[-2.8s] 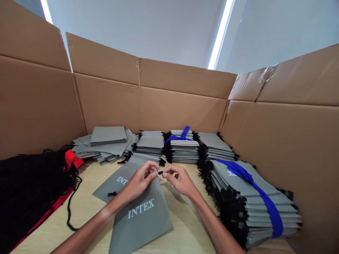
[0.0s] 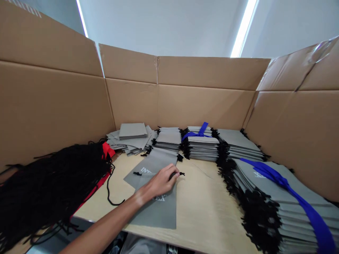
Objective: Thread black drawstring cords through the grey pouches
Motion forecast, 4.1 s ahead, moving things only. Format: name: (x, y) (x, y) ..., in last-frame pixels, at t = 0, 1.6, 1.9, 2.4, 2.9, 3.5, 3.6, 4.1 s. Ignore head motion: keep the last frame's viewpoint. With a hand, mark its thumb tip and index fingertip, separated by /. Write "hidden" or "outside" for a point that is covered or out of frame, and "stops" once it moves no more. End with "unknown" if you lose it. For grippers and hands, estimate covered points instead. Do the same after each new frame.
left hand: (178, 173)/(178, 177) (178, 173)/(178, 176) (178, 172)/(178, 175) (177, 172)/(177, 175) (176, 172)/(176, 175) (175, 173)/(175, 176) (174, 172)/(174, 175) (174, 169)/(173, 172)

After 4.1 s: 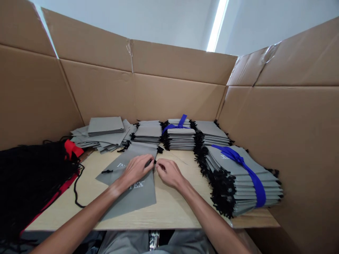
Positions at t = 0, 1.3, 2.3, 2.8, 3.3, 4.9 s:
grey INTEX pouch with black drawstring: (135, 190) (136, 163) (134, 174) (138, 168) (153, 150) (153, 158)
stack of grey pouches with drawstrings: (121, 165) (121, 165) (140, 178) (142, 169) (154, 148) (153, 156)
left hand: (153, 161)/(152, 164) (150, 145)/(145, 149) unknown
right hand: (157, 166)/(157, 171) (170, 156)/(167, 157) (146, 180)/(149, 171) (151, 171)/(160, 153) (168, 149)/(164, 142) (161, 160)/(161, 152)

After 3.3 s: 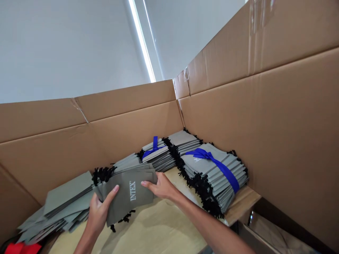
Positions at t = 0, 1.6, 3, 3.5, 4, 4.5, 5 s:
grey INTEX pouch with black drawstring: (127, 193) (132, 201) hidden hidden hidden hidden hidden
stack of grey pouches with drawstrings: (127, 190) (130, 199) (133, 224) stops
left hand: (120, 187)/(116, 185) (125, 202)/(120, 198) unknown
right hand: (139, 185)/(138, 177) (137, 200)/(139, 189) (131, 201)/(135, 197) (142, 195)/(145, 187) (144, 196)/(145, 192) (147, 194)/(146, 191) (145, 196)/(143, 195)

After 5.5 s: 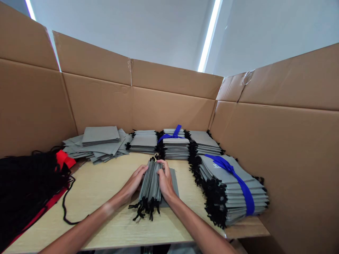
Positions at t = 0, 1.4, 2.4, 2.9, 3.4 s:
stack of grey pouches with drawstrings: (150, 185) (152, 188) (157, 191) (147, 187) (151, 176)
left hand: (151, 167)/(150, 172) (152, 170)/(151, 172) (157, 172)/(153, 173) (158, 172)/(157, 172) (143, 170)/(143, 160)
right hand: (159, 171)/(157, 165) (158, 171)/(158, 163) (157, 174)/(156, 163) (161, 164)/(159, 160) (163, 163)/(172, 150)

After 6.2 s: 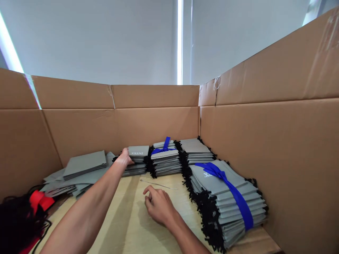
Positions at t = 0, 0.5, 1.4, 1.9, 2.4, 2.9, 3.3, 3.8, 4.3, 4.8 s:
flat grey INTEX pouch: hidden hidden (85, 162) (85, 162) (85, 162) (86, 156) (140, 204) (134, 216) stops
black drawstring cord: outside outside outside outside outside outside outside outside outside (105, 230)
thin metal threading needle: (155, 183) (155, 183) (150, 184) (159, 186) (160, 184) (162, 183) (165, 181) (162, 193) hidden hidden
left hand: (131, 145)/(131, 148) (133, 166)/(134, 168) (91, 173)/(90, 170) (87, 174)/(90, 169) (89, 170)/(91, 171) (68, 158)/(72, 159) (120, 208)/(125, 206) (93, 204)/(90, 208) outside (137, 184)/(135, 187)
right hand: (147, 200)/(143, 194) (147, 202)/(141, 198) (153, 186)/(150, 187) (143, 182)/(142, 183) (147, 180)/(145, 182) (147, 175)/(144, 178) (154, 172)/(152, 175) (145, 190)/(143, 194) (143, 194)/(142, 197) (149, 190)/(146, 192)

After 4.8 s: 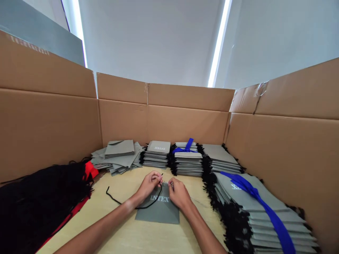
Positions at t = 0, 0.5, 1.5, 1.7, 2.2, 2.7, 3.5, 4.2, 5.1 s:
flat grey INTEX pouch: (158, 205) (158, 205) (158, 205) (158, 205) (158, 205) (158, 205) (158, 205) (156, 206) (145, 214)
black drawstring cord: (136, 207) (134, 211) (135, 211) (135, 211) (135, 211) (136, 208) (137, 202) hidden (198, 199)
thin metal threading needle: hidden hidden (186, 194) (186, 194) (185, 192) (184, 191) (167, 176) (165, 191) (158, 193)
left hand: (164, 176)/(160, 178) (164, 180)/(164, 181) (163, 178)/(163, 180) (164, 178)/(164, 180) (164, 179)/(165, 178) (162, 178)/(160, 175) (160, 172)/(162, 173) (160, 188)/(166, 185) (160, 188)/(159, 190)
right hand: (170, 185)/(167, 186) (169, 179)/(166, 181) (167, 180)/(164, 181) (166, 180)/(164, 181) (166, 182)/(164, 183) (164, 182)/(161, 184) (162, 176)/(164, 173) (170, 197)/(166, 197) (155, 204)/(157, 201)

